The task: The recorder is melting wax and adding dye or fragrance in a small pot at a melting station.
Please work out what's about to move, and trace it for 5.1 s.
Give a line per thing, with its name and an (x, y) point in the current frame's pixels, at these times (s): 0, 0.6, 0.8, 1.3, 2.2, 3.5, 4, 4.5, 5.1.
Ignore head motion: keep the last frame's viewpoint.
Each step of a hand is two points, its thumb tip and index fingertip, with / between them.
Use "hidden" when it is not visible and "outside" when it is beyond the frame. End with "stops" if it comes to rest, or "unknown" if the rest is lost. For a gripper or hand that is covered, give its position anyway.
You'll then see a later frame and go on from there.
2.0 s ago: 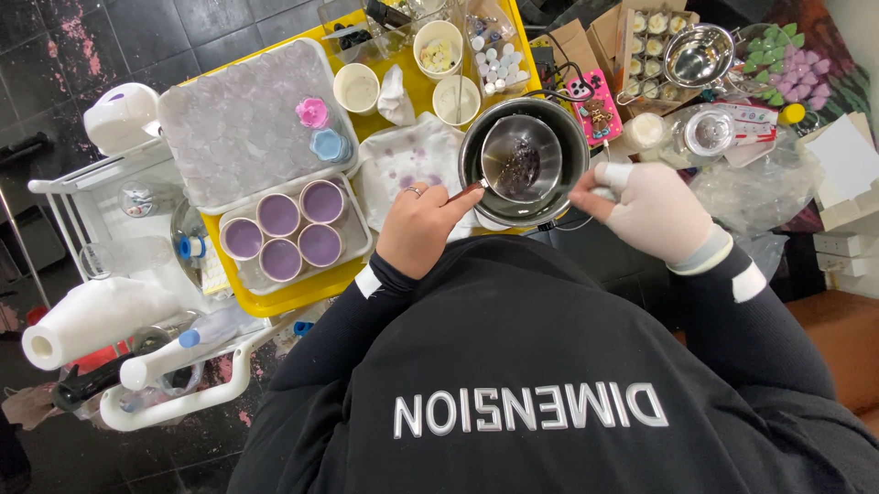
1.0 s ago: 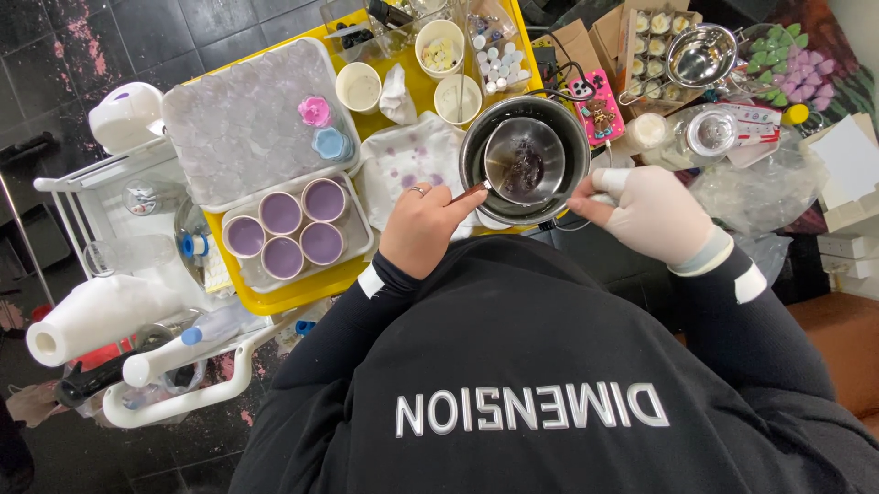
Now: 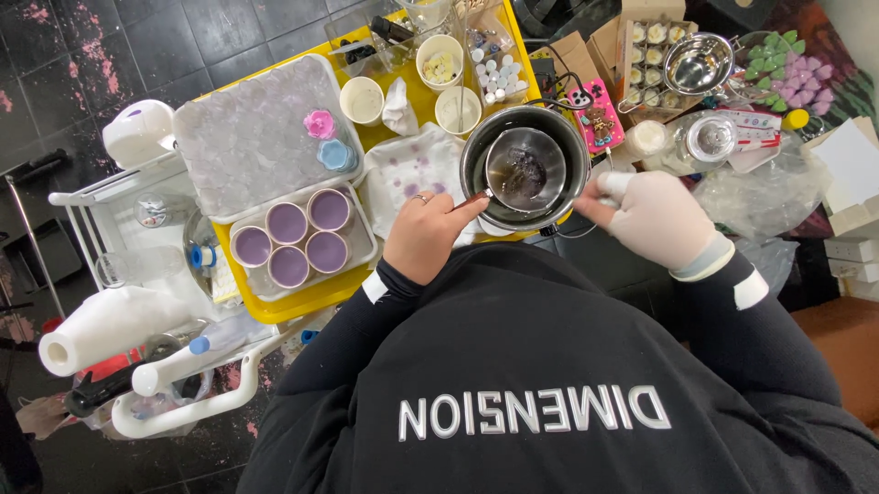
metal stirring spoon with pale handle: (570, 196) (552, 166) (570, 156) (572, 165) (565, 162) (576, 177) (578, 176) (550, 175) (556, 190)
right hand: (579, 208)/(590, 206) (561, 189)/(559, 176) (580, 159)/(591, 155) (583, 171)/(590, 167) (580, 168)/(586, 164) (589, 175)/(602, 183) (602, 168)/(614, 181) (561, 202)/(565, 190) (560, 202)/(577, 198)

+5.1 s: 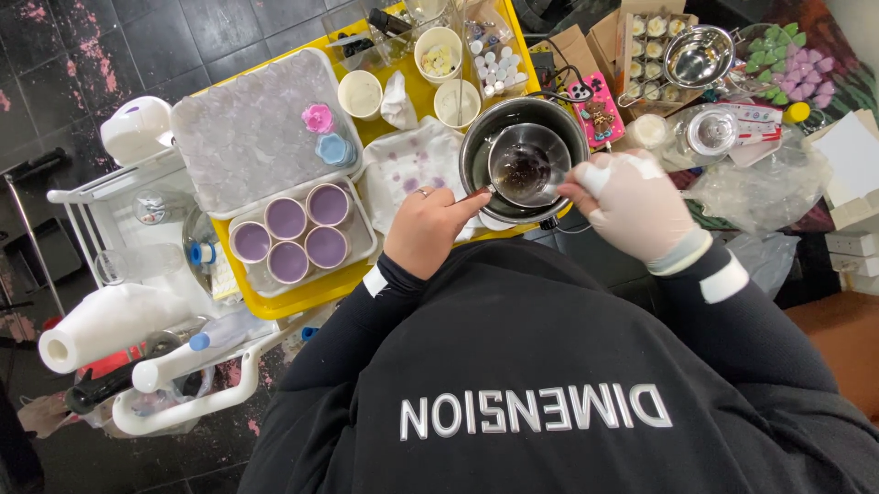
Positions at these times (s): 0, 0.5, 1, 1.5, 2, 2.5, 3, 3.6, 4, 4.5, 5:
small steel pot with wooden handle: (529, 165) (521, 148) (530, 153) (533, 145) (532, 139) stops
metal stirring spoon with pale handle: (556, 182) (580, 152) (587, 158) (591, 151) (586, 147) (597, 152) (582, 168) (573, 184) (579, 179) (589, 171) (590, 168)
left hand: (461, 216)/(486, 196) (479, 214)/(481, 185) (473, 200)/(448, 194) (469, 202)/(448, 211) (462, 205)/(449, 203) (460, 203)/(448, 201) stops
right hand: (560, 194)/(577, 191) (608, 163)/(617, 171) (611, 166)/(620, 172) (627, 164)/(631, 181) (628, 168)/(629, 185) (644, 175)/(638, 188) (666, 167)/(643, 190) (620, 199)/(621, 210) (621, 195)/(623, 206) (635, 193)/(633, 205) (631, 194)/(632, 203)

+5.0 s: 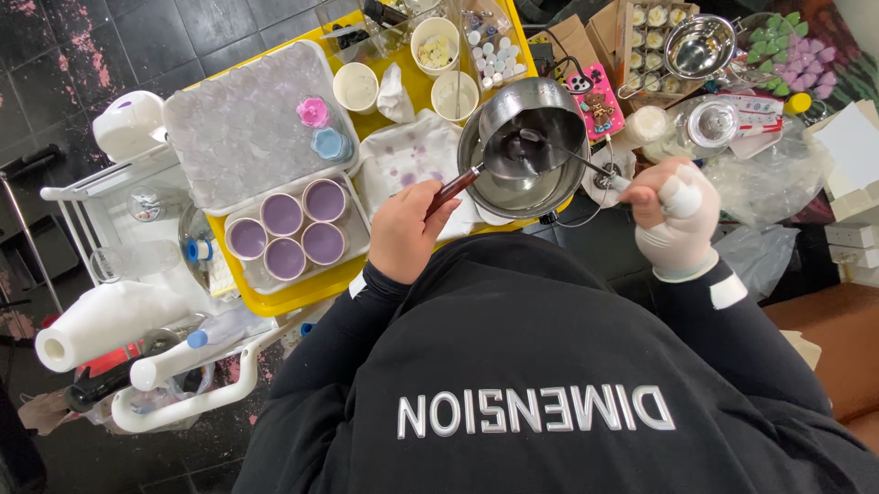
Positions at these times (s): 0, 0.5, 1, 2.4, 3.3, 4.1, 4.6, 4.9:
metal stirring spoon with pale handle: (588, 163) (582, 174) (583, 184) (601, 166) (601, 168) (598, 165) (583, 186) (590, 164)
right hand: (629, 189)/(630, 198) (617, 196)/(625, 203) (622, 204)/(627, 212) (645, 192)/(642, 199) (642, 190)/(639, 200) (649, 189)/(642, 199) (613, 198)/(629, 212) (617, 185)/(632, 193)

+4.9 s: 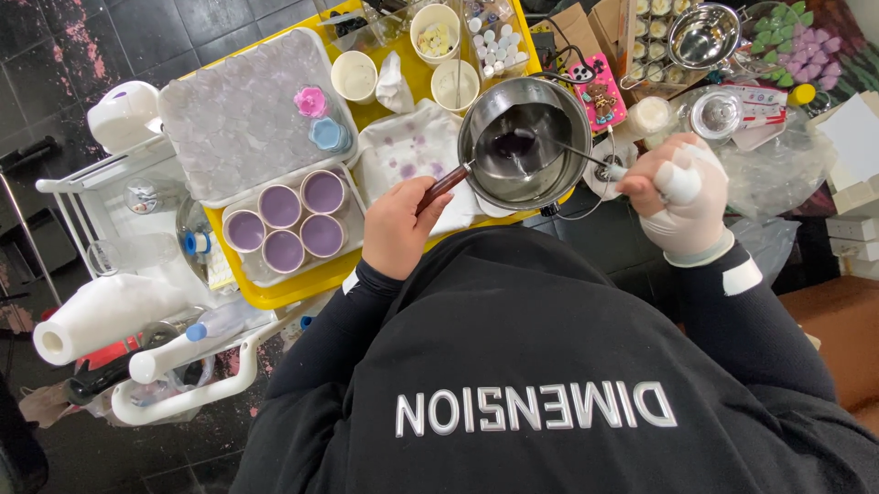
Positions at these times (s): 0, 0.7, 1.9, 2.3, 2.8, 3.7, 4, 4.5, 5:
small steel pot with wooden handle: (519, 130) (519, 121) (522, 125) (519, 126) (520, 150) stops
metal stirring spoon with pale handle: (588, 158) (588, 148) (568, 154) (571, 154) (579, 161) (569, 170) (571, 161) (570, 159) (580, 151)
left hand: (447, 197)/(438, 189) (448, 194)/(435, 185) (452, 197)/(440, 190) (454, 197)/(440, 189) (455, 197)/(445, 205) (459, 187)/(461, 176) stops
right hand: (616, 180)/(630, 187) (623, 170)/(627, 188) (601, 175)/(608, 190) (587, 173)/(603, 179) (592, 174)/(601, 166) (582, 175)/(590, 176) (584, 167)/(597, 166) (587, 162)/(591, 166) (613, 152)/(613, 156)

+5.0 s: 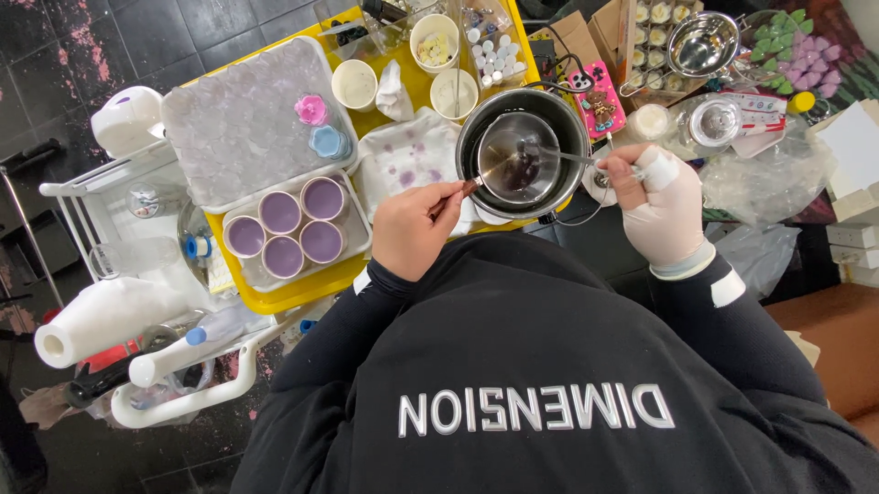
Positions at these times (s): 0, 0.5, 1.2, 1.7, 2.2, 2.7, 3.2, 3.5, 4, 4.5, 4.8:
small steel pot with wooden handle: (519, 156) (521, 152) (534, 145) (539, 145) (532, 149) (525, 151) (519, 154) (520, 155) (522, 150) stops
metal stirring spoon with pale handle: (578, 159) (576, 155) (585, 180) (599, 135) (597, 141) (581, 179) (572, 176) (573, 161) (573, 171) (578, 156) (571, 178)
left hand: (459, 195)/(460, 183) (456, 198)/(451, 183) (482, 197)/(462, 188) (483, 198)/(463, 183) (475, 201)/(470, 183) (466, 202)/(462, 184) (462, 205)/(457, 185) (464, 207)/(461, 187) (464, 202)/(462, 182) (464, 195)/(452, 186) (471, 192)/(447, 189)
right hand: (611, 161)/(611, 165) (595, 170)/(593, 169) (604, 190)/(607, 186) (618, 153)/(618, 151) (617, 159)/(620, 157) (600, 192)/(606, 186) (598, 193)/(602, 191) (589, 194)/(595, 185) (591, 198)/(602, 192) (594, 174)/(605, 161) (584, 190)/(589, 182)

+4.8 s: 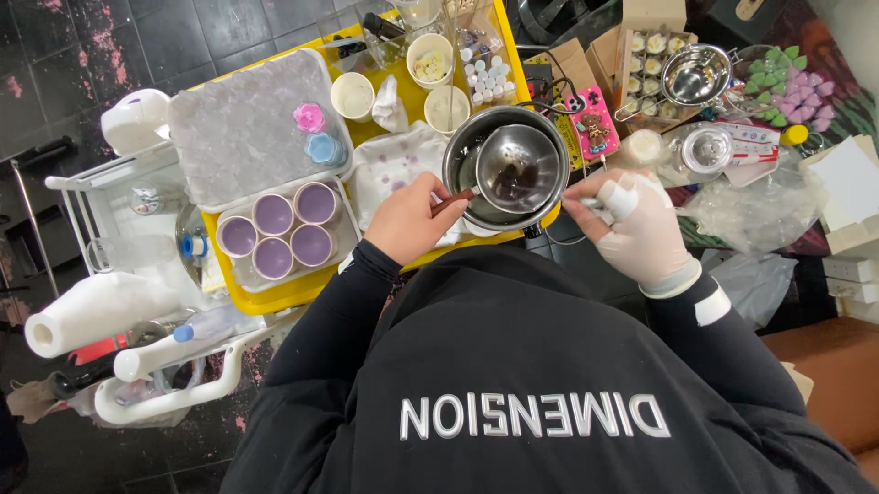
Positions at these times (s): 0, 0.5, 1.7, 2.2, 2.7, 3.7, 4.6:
small steel pot with wooden handle: (518, 169) (516, 163) (488, 158) (459, 167) (447, 156) (461, 173) (458, 180)
metal stirring spoon with pale handle: (556, 196) (558, 183) (555, 169) (530, 175) (504, 168) (514, 191) (522, 202)
left hand: (463, 205)/(440, 201) (463, 199)/(443, 210) (425, 196)/(420, 201) (395, 206)/(392, 207) (383, 210)/(385, 210) (392, 220)/(392, 209) (397, 231)/(396, 218)
right hand: (569, 208)/(573, 201) (574, 198)/(575, 194) (577, 192)/(581, 184) (552, 196)/(554, 187) (531, 204)/(527, 190) (543, 215)/(535, 205) (536, 228)/(542, 220)

